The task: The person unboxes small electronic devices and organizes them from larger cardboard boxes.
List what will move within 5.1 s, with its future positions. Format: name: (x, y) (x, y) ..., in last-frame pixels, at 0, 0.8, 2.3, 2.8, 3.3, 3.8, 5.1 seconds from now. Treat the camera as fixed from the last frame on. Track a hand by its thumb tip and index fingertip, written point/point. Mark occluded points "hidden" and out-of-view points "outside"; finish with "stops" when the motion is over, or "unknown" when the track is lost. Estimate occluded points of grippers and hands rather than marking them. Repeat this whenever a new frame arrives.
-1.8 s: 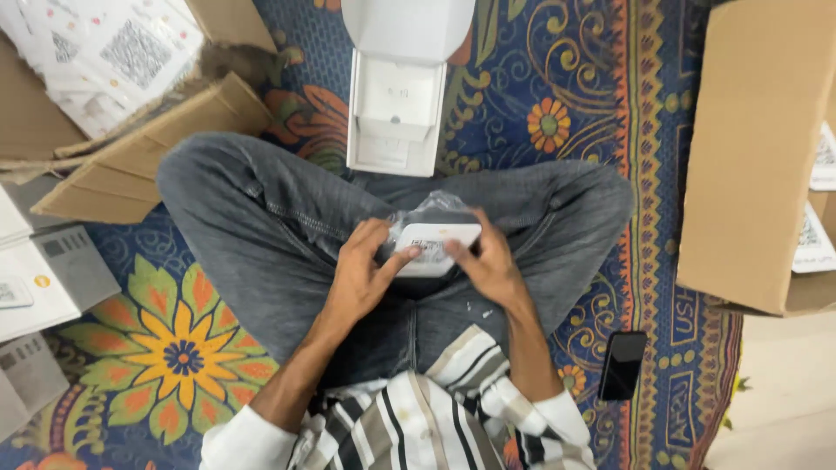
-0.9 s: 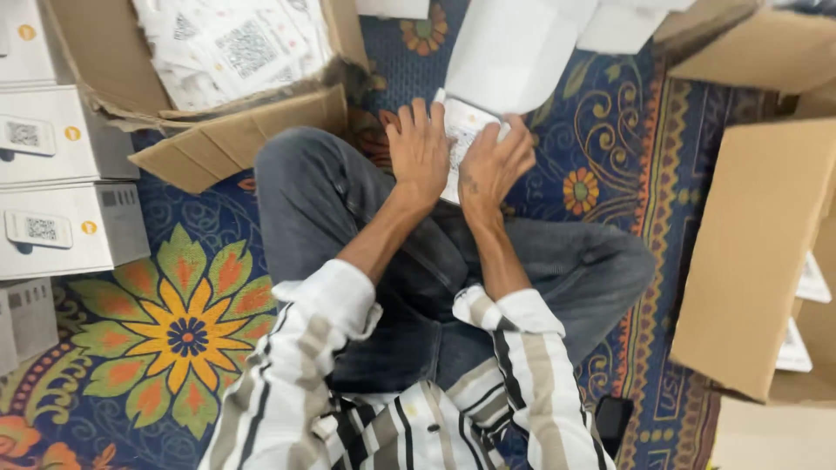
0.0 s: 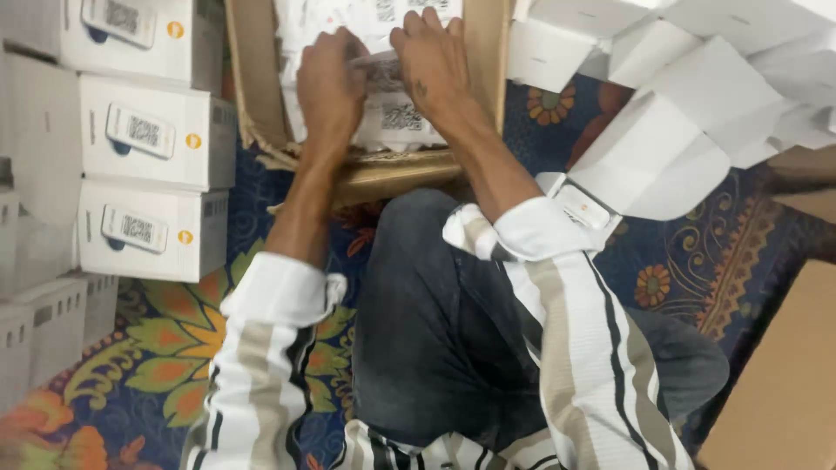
white product box: (594, 196) (594, 196) (608, 241) (595, 260) (591, 261) (593, 256) (582, 253)
QR code card packet: (381, 63) (582, 241) (590, 259) (565, 296) (557, 300) (556, 287) (557, 253)
left hand: (362, 70)/(351, 48) (554, 253)/(583, 224) (546, 284)/(586, 209) (552, 259)/(576, 229) (556, 246)/(561, 232) (535, 287)/(557, 226) (554, 262)/(542, 234)
right hand: (410, 60)/(405, 44) (581, 254)/(611, 245) (613, 283)/(669, 232) (597, 284)/(658, 254) (596, 281)/(654, 254) (601, 278)/(658, 254) (627, 264)/(632, 263)

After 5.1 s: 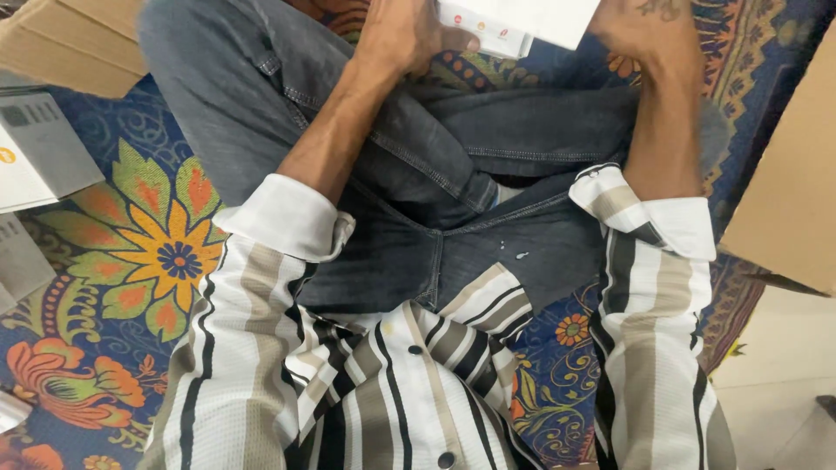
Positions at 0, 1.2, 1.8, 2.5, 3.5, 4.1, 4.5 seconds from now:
white product box: (516, 20) (499, 17) outside outside outside outside hidden
left hand: (466, 42)/(442, 6) outside outside outside outside unknown
right hand: (587, 15)/(596, 12) (530, 46)/outside outside (511, 35)/outside outside outside outside

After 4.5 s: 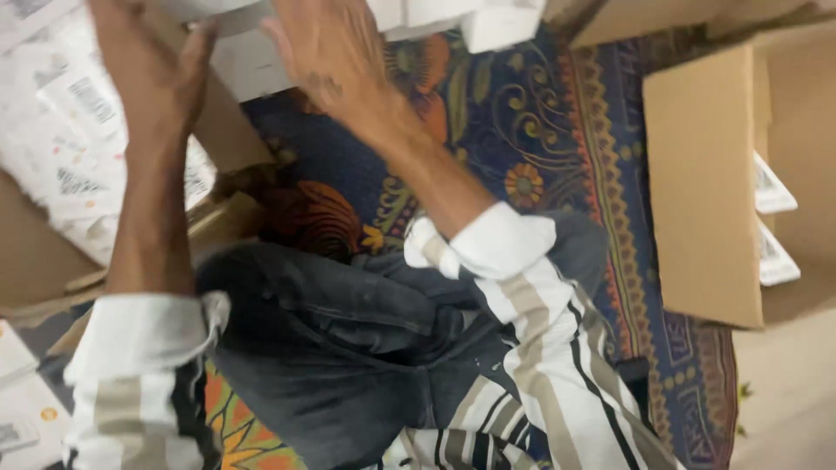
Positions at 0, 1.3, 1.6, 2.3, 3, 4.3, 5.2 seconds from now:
white product box: (33, 420) (33, 420) (33, 420) (33, 420) (33, 420) (33, 420) (18, 407)
cardboard carton full of wrapped devices: (679, 16) (679, 16) (708, 75) (773, 211) (735, 280) (664, 172) (664, 172)
left hand: (202, 50)/outside (463, 233)/(461, 201) (445, 236)/(441, 210) (452, 268)/(450, 238) (686, 198)/(650, 138) (225, 325)/(224, 309) (21, 438)/(10, 455)

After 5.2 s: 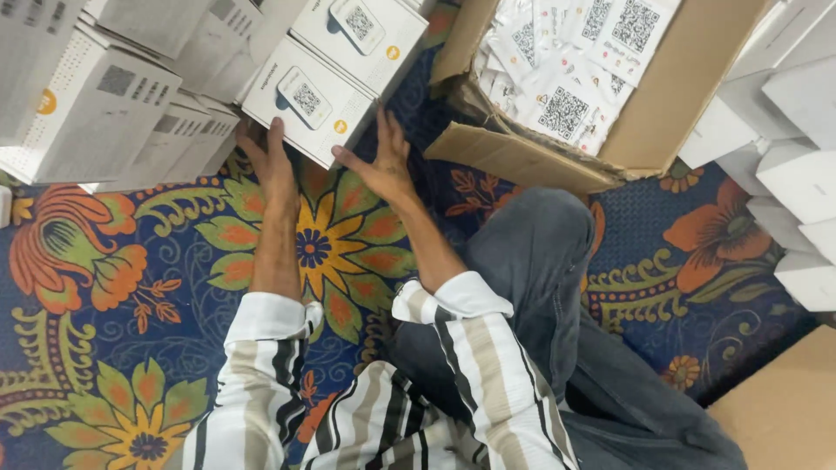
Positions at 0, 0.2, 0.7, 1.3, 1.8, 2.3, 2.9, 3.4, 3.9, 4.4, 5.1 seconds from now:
white product box: (311, 107) (320, 108) (467, 264) (691, 329) (678, 328) (703, 336) (672, 307) (671, 303) (671, 295) (679, 288) (679, 288)
left hand: (279, 121)/(244, 113) (280, 121)/(250, 113) (404, 304)/(388, 226) (643, 337)/(622, 314) (657, 354)/(691, 345) unknown
right hand: (338, 154)/(389, 103) (344, 150)/(381, 113) (504, 319)/(544, 227) (715, 323)/(752, 319) (748, 329)/(711, 290) (680, 354)/(712, 351) (660, 308)/(673, 286) (644, 304)/(686, 282) (663, 329)/(714, 310) outside outside

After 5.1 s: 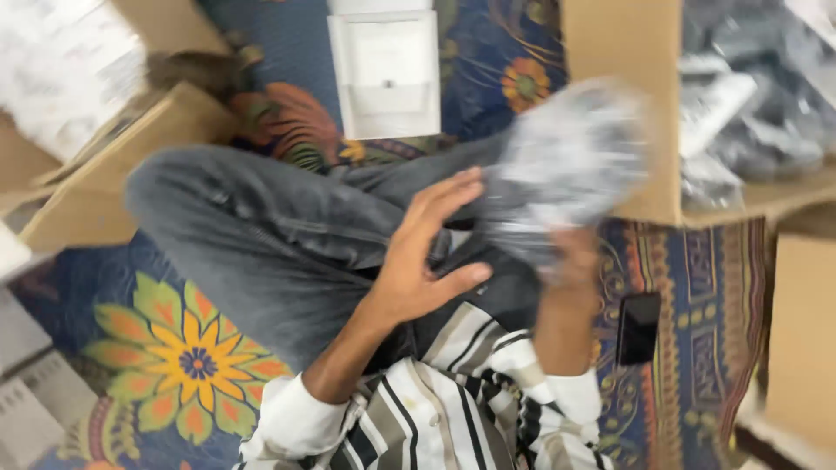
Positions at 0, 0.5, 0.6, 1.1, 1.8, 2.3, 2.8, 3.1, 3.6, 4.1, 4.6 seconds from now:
plastic-wrapped QR speaker device: (568, 170) (391, 59) (388, 59) (381, 48) (380, 69) (375, 74) (375, 74) (375, 74) hidden hidden hidden
QR code card packet: hidden hidden hidden hidden hidden (99, 3) (61, 46) (383, 186) (384, 71) (380, 72) (396, 101)
left hand: (478, 256)/(467, 184) (354, 68)/(347, 64) (341, 68)/(332, 55) (340, 66)/(336, 40) (304, 103)/(293, 63) (138, 85)/(85, 26) outside (313, 147)/(305, 118) (346, 83)/(341, 41) (354, 108)/(338, 62) outside
right hand: (543, 214)/(565, 138) (355, 95)/(413, 27) (348, 93)/(412, 33) (346, 68)/(385, 19) (366, 150)/(382, 98) (104, 35)/(72, 6) (50, 59)/(49, 46) (389, 201)/(388, 185) (383, 117)/(401, 70) (375, 112)/(382, 68) outside

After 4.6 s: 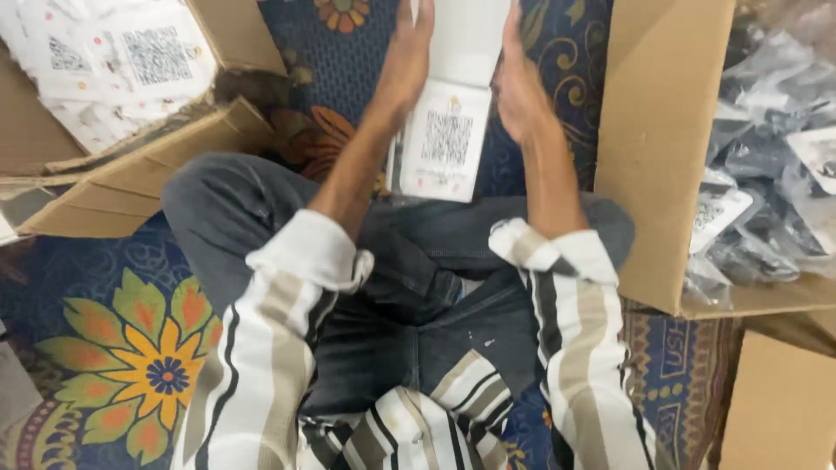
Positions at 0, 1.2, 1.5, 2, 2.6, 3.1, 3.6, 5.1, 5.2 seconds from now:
white product box: (447, 111) (449, 126) (448, 146) (449, 149) (450, 151) (435, 157) (440, 111) (459, 106) (459, 107)
QR code card packet: (445, 140) (436, 169) (437, 194) hidden hidden hidden hidden hidden hidden
left hand: (422, 6)/outside (404, 128)/(391, 87) (423, 148)/(390, 96) (404, 163)/(385, 111) (338, 153)/(361, 93) (411, 213)/(412, 154) (407, 149)/(402, 82) (400, 109)/(389, 87) (403, 105)/(393, 85)
right hand: (517, 22)/(477, 27) (477, 140)/(490, 117) (474, 158)/(495, 125) (476, 171)/(485, 152) (522, 197)/(539, 124) (456, 224)/(463, 170) (452, 165)/(488, 97) (502, 116)/(528, 68) (501, 116)/(522, 72)

